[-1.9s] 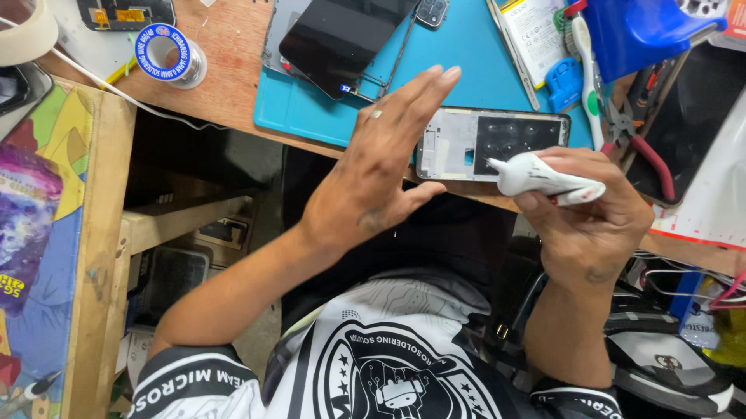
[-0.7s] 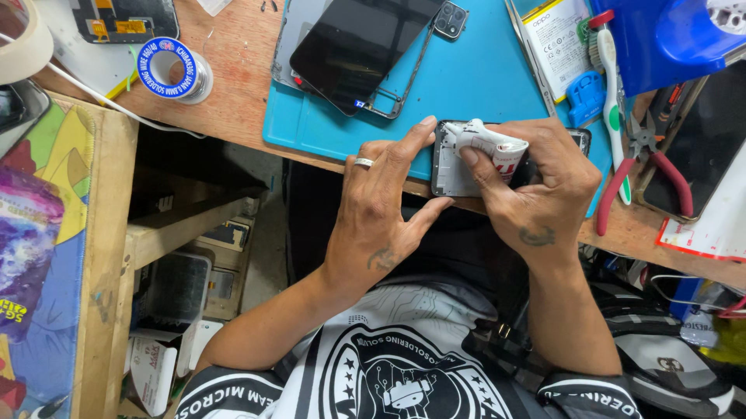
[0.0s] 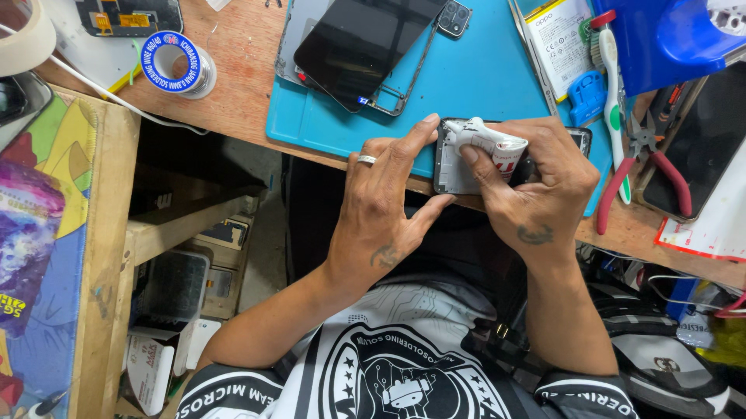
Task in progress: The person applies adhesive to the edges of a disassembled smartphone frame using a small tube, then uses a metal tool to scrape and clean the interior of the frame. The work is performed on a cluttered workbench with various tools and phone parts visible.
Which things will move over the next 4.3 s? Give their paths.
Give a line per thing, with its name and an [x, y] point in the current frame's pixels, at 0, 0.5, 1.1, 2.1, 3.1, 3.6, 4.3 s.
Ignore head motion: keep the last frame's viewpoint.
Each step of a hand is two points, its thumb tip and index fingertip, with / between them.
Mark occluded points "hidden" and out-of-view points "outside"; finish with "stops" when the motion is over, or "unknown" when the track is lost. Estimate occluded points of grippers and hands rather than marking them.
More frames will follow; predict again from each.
white adhesive tube: [490, 142] [489, 140] [489, 141] [490, 147] [490, 151] [490, 149] [488, 158]
right hand: [467, 147]/[488, 131] [466, 148]/[486, 132] [467, 149]/[487, 135] [466, 158]/[487, 142] [468, 161]/[486, 143] [468, 159]/[487, 141] [467, 169]/[485, 150]

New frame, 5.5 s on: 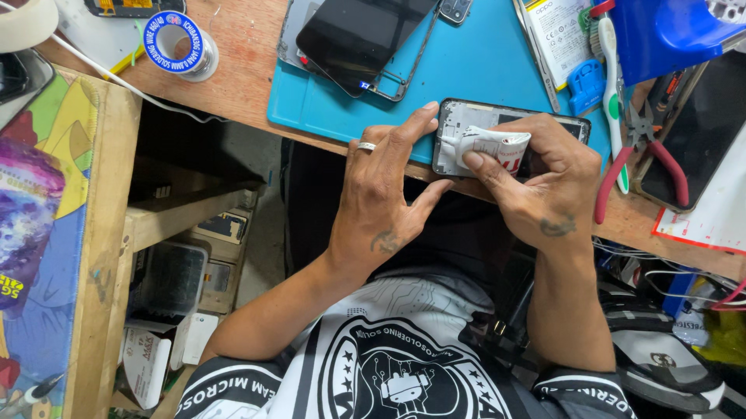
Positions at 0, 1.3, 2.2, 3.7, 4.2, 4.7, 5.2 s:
white adhesive tube: [491, 147] [489, 152] [488, 160] [486, 158] [487, 158] [581, 183] [623, 209]
smartphone frame with silver and black interior: [512, 144] [510, 144] [511, 141] [510, 141] [510, 140] [506, 138] [480, 123]
left hand: [449, 191]/[432, 105] [447, 186]/[430, 105] [448, 186]/[431, 106] [446, 185]/[430, 104] [447, 185]/[431, 104] [452, 173]/[439, 72] [438, 164]/[424, 60]
right hand: [469, 155]/[490, 140] [469, 162]/[487, 148] [468, 169]/[486, 152] [465, 169]/[483, 150] [467, 169]/[483, 149] [586, 203]/[579, 169] [634, 234]/[621, 200]

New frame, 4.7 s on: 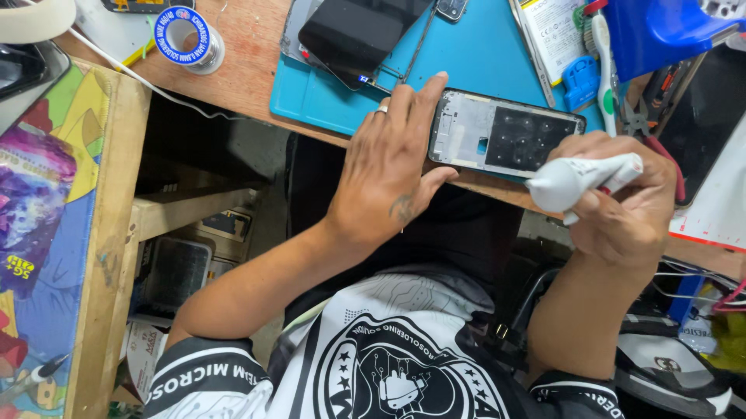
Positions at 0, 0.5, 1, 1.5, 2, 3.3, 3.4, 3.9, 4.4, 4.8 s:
white adhesive tube: [579, 180] [622, 208] [624, 217] [579, 194] [561, 161] [484, 95] stops
smartphone frame with silver and black interior: [505, 136] [477, 121] [459, 134] [461, 132] [477, 129] [481, 139] stops
left hand: [453, 172]/[439, 72] [439, 163]/[425, 60] [419, 151]/[435, 53] [422, 117]/[432, 55] [418, 103]/[429, 72] [426, 92]/[433, 81] stops
right hand: [584, 201]/[577, 167] [633, 233]/[621, 200] [634, 239]/[622, 210] [584, 215]/[577, 192] [543, 174]/[559, 156] [464, 110]/[483, 90] [463, 110]/[483, 90] [458, 110]/[481, 93] [462, 109]/[482, 89] [461, 111]/[483, 83]

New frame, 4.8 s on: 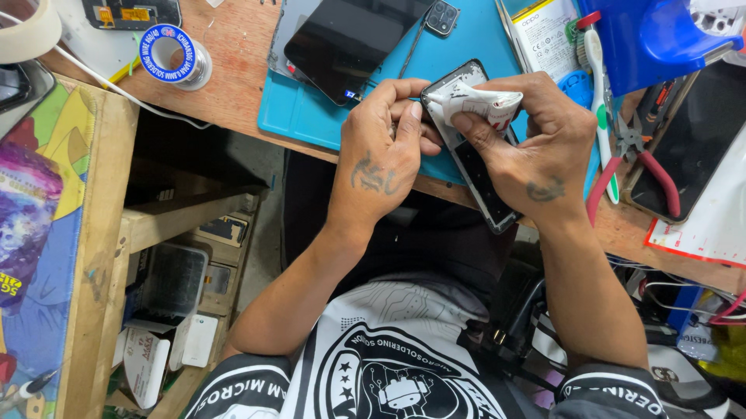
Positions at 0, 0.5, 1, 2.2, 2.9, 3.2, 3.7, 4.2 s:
white adhesive tube: [478, 104] [525, 104] [588, 157] [522, 87] [508, 81] [509, 81] [509, 81] [507, 88]
smartphone frame with silver and black interior: [478, 147] [479, 145] [460, 142] [470, 143] stops
left hand: [418, 103]/[430, 89] [412, 101]/[427, 81] [420, 75]/[425, 61] [449, 253]/[427, 144] [451, 244]/[431, 151] [451, 247]/[433, 150] [450, 244]/[433, 148] [452, 240]/[433, 145]
right hand: [456, 119]/[478, 91] [503, 119]/[526, 91] [571, 167]/[590, 151] [499, 99]/[522, 73] [486, 93]/[508, 71] stops

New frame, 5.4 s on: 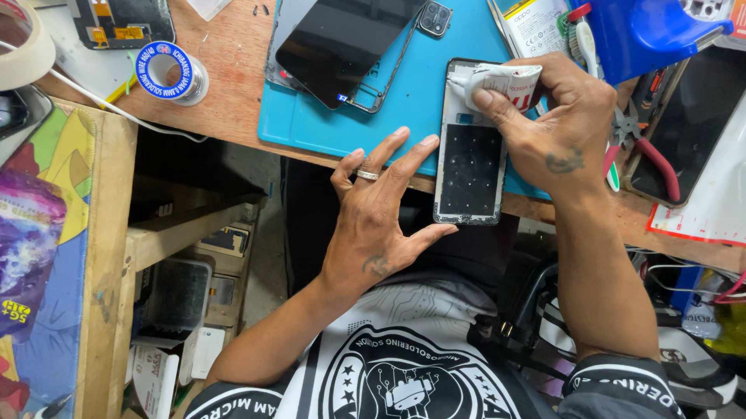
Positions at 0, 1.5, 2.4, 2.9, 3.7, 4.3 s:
white adhesive tube: [500, 85] [493, 92] [491, 90] [492, 106] [493, 105] [490, 96]
right hand: [484, 96]/[500, 78] [477, 103]/[493, 86] [477, 104]/[493, 84] [470, 117]/[490, 102] [475, 118]/[491, 102] [473, 109]/[490, 91]

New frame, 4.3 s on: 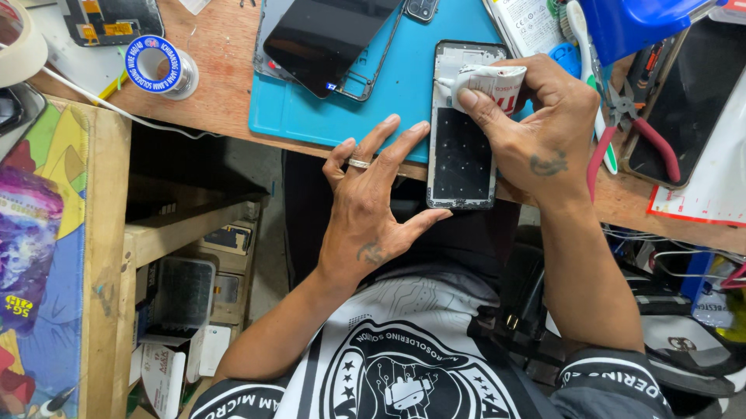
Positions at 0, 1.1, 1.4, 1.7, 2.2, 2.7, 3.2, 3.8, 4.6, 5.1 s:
white adhesive tube: [486, 85] [485, 106] [485, 96] [484, 104] [483, 117] [484, 107] [483, 120] [483, 121] [481, 128] [478, 127]
right hand: [469, 99]/[487, 80] [465, 115]/[485, 97] [468, 110]/[484, 93] [464, 114]/[486, 100] [463, 125]/[481, 114] [467, 120]/[483, 105] [464, 129]/[479, 118] [464, 128]/[478, 118] [462, 136]/[478, 118] [461, 135]/[477, 122]

